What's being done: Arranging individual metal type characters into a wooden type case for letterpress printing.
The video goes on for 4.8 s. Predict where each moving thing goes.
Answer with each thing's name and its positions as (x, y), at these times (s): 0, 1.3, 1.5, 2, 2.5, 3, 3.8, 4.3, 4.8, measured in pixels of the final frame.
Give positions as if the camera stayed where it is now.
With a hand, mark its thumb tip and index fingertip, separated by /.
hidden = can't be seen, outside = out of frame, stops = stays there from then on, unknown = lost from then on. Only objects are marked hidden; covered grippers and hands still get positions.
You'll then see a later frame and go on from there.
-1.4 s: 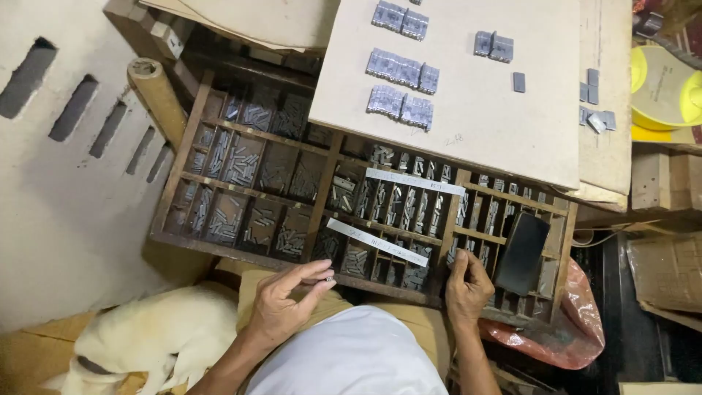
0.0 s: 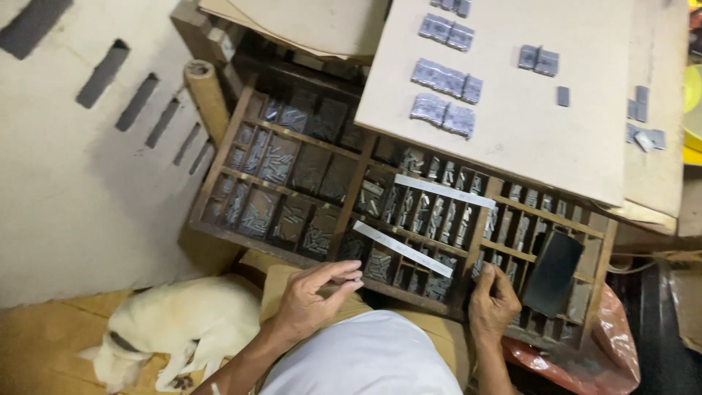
small stack of metal type pieces: (354, 280) (354, 278) (352, 276) (313, 247) hidden hidden hidden hidden (251, 183)
left hand: (360, 287)/(359, 263) (357, 284)/(361, 275) (355, 283)/(358, 272) (320, 251)/(317, 241) (268, 243)/(277, 219) (228, 223)/(222, 215) (205, 240)/(161, 217) (234, 228)/(213, 197) (260, 190)/(250, 177)
right hand: (489, 269)/(486, 266) (490, 269)/(485, 266) (499, 265)/(490, 262) (389, 197)/(393, 181) (304, 106)/(302, 84) (333, 100)/(343, 105) (323, 89)/(341, 99) (314, 79)/(319, 75) (312, 160)/(310, 151)

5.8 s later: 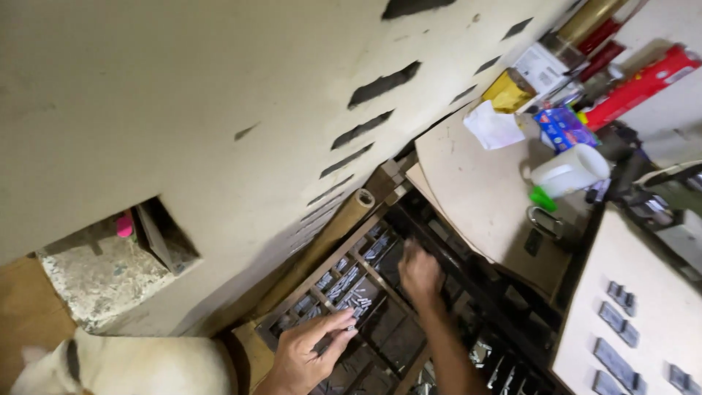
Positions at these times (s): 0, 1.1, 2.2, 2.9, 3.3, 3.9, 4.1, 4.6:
small stack of metal type pieces: (351, 325) (361, 334) outside outside outside outside stops
left hand: (351, 335)/(350, 310) (364, 339)/(366, 333) outside outside outside outside stops
right hand: (402, 253)/(408, 251) (415, 275)/(410, 279) outside outside outside outside outside outside

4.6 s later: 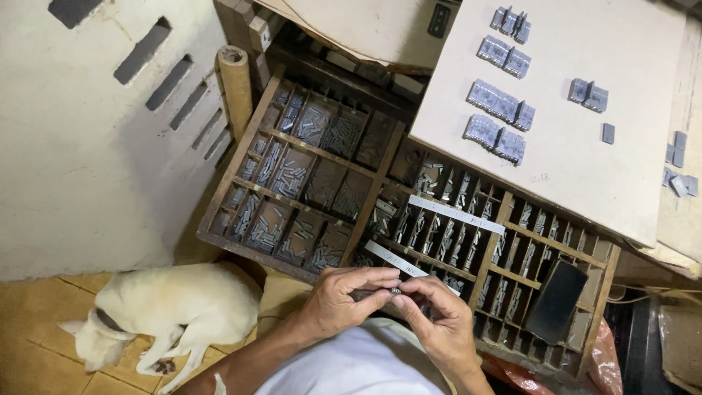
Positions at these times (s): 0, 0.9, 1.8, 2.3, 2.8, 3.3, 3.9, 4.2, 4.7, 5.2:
small stack of metal type pieces: (395, 291) (393, 292) (292, 224) (294, 194) (257, 187) (256, 190) (278, 203) (319, 223) (362, 257) (363, 257)
left hand: (392, 297)/(397, 271) (392, 297)/(395, 273) (298, 226)/(298, 216) (289, 199)/(288, 181) (264, 195)/(246, 170) (266, 197)/(238, 170) (284, 208)/(279, 197) (322, 228)/(321, 216) (364, 263)/(359, 241) (362, 262)/(359, 237)
right hand: (396, 301)/(398, 286) (395, 301)/(395, 290) (295, 98)/(295, 100) (300, 195)/(301, 193) (328, 111)/(327, 98) (344, 94)/(350, 100) (354, 177)/(352, 172) (370, 219)/(366, 212) (373, 247)/(362, 252) (374, 254)/(363, 255)

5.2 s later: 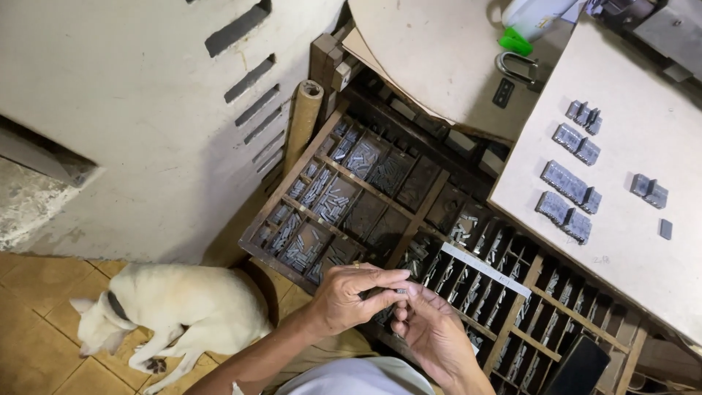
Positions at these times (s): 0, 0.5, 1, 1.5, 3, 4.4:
small stack of metal type pieces: (401, 291) (398, 302) (358, 290) (375, 304) (371, 296) (320, 278)
left hand: (402, 296)/(406, 271) (392, 307)/(402, 289) (355, 299)/(361, 285) (374, 312)/(380, 299) (374, 301)/(377, 286) (323, 279)/(326, 271)
right hand: (409, 290)/(398, 289) (396, 307)/(395, 284) (486, 385)/(477, 380) (492, 379)/(482, 378) (414, 285)/(410, 283) (324, 160)/(330, 168)

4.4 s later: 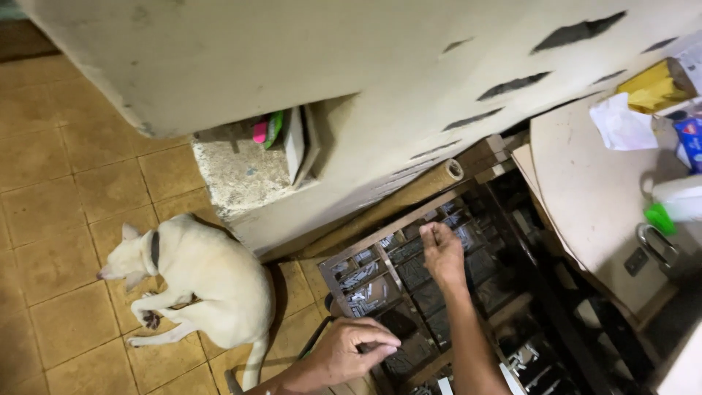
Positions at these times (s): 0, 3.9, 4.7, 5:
small stack of metal type pieces: (393, 347) outside outside outside
left hand: (396, 350)/(401, 343) (439, 345)/(456, 326) (430, 354)/(442, 339) (435, 361)/(441, 337)
right hand: (423, 228)/(423, 237) outside outside outside

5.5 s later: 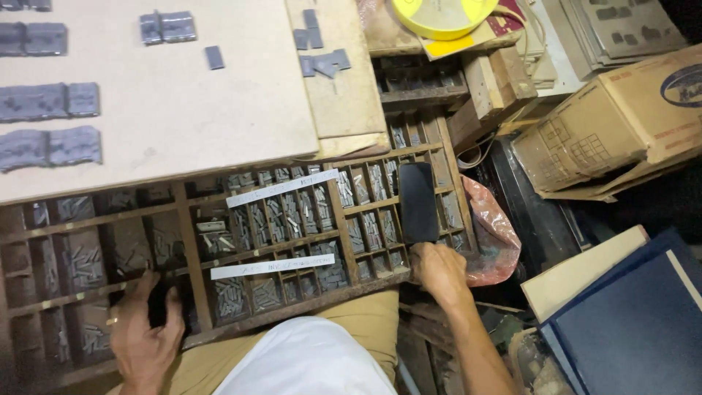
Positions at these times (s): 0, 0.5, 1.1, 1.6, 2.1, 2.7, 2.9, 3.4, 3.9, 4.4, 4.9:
thin metal type piece: hidden hidden hidden (346, 295) (338, 312) (340, 313) (341, 313) (334, 312) (327, 314) (322, 313) (328, 314)
left hand: (171, 295)/(154, 275) (176, 298)/(159, 279) (235, 292)/(235, 274) (330, 314)/(333, 294) (326, 329)/(326, 313) (323, 331)/(331, 312) (325, 329)/(333, 311) (332, 324)/(335, 300) (326, 326)/(331, 302) (322, 322)/(328, 301) (328, 323)/(335, 304)
right hand: (431, 264)/(419, 265) (421, 264)/(423, 257) (421, 240)/(418, 250) (357, 300)/(357, 277) (353, 306)/(338, 310) (354, 305)/(348, 317) (351, 306)/(347, 317) (432, 266)/(428, 264) (431, 265)/(422, 260) (422, 262)/(426, 265) (428, 266)/(423, 259)

